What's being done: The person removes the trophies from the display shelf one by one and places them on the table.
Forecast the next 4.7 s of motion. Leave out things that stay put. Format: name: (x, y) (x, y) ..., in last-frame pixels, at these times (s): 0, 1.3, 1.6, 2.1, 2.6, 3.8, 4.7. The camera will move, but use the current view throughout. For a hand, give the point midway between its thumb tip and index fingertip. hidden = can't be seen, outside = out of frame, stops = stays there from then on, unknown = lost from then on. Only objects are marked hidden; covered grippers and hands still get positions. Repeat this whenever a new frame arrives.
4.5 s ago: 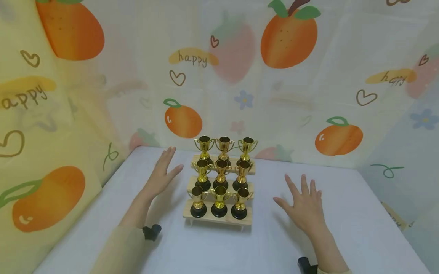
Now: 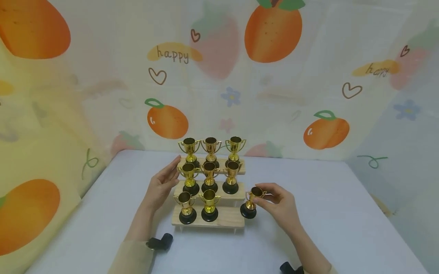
small gold trophy with black base: (252, 202) (264, 171) stops
right hand: (250, 193) (261, 161) (262, 162) (261, 164) (261, 164) (268, 162) (219, 192)

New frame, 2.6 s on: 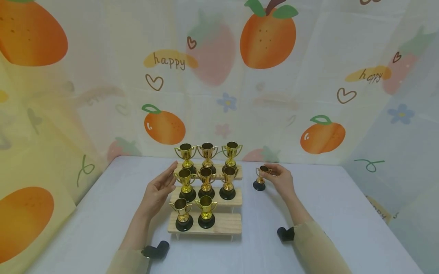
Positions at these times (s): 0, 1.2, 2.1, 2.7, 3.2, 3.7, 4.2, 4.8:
small yellow-gold trophy with black base: (206, 212) (206, 212) (206, 212) (207, 212) (207, 212) (210, 212) (224, 213) (243, 212)
right hand: (258, 169) (264, 167) (216, 197) (204, 202) (202, 202) (206, 202) (221, 202) (243, 201)

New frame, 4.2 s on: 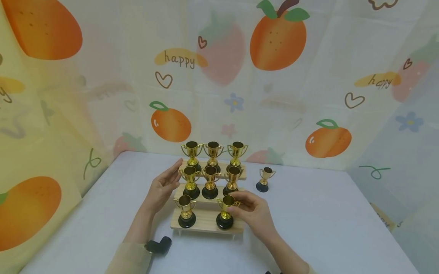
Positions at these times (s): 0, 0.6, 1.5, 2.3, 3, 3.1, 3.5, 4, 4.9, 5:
small yellow-gold trophy with black base: (226, 212) (245, 212) (278, 191) (283, 185) (283, 182) stops
right hand: (224, 201) (246, 200) (278, 181) (283, 175) (281, 174) (281, 174) (281, 173) (281, 173) (294, 168) (294, 167)

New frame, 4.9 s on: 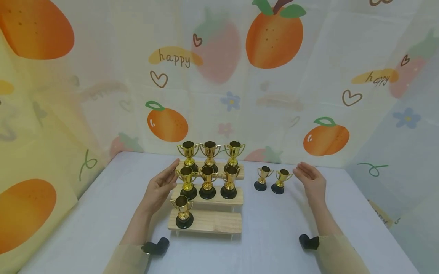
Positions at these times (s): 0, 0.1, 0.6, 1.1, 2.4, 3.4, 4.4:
right hand: (292, 166) (291, 166) (277, 168) (258, 180) (186, 201) (178, 203) (180, 205)

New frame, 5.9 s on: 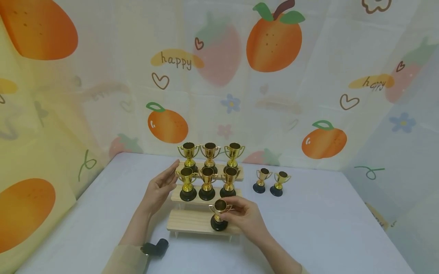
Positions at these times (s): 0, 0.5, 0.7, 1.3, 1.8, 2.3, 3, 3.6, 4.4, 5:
small gold trophy with black base: (219, 215) (235, 215) (240, 215) (261, 209) (275, 204) (288, 198) (299, 189) stops
right hand: (216, 208) (231, 208) (237, 208) (259, 202) (273, 196) (287, 192) (297, 181) stops

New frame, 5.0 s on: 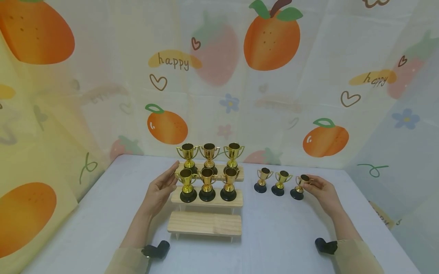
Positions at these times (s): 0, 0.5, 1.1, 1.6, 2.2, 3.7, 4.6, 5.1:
right hand: (298, 180) (298, 179) (306, 172) (310, 162) (279, 165) (231, 173) (227, 175) (233, 175)

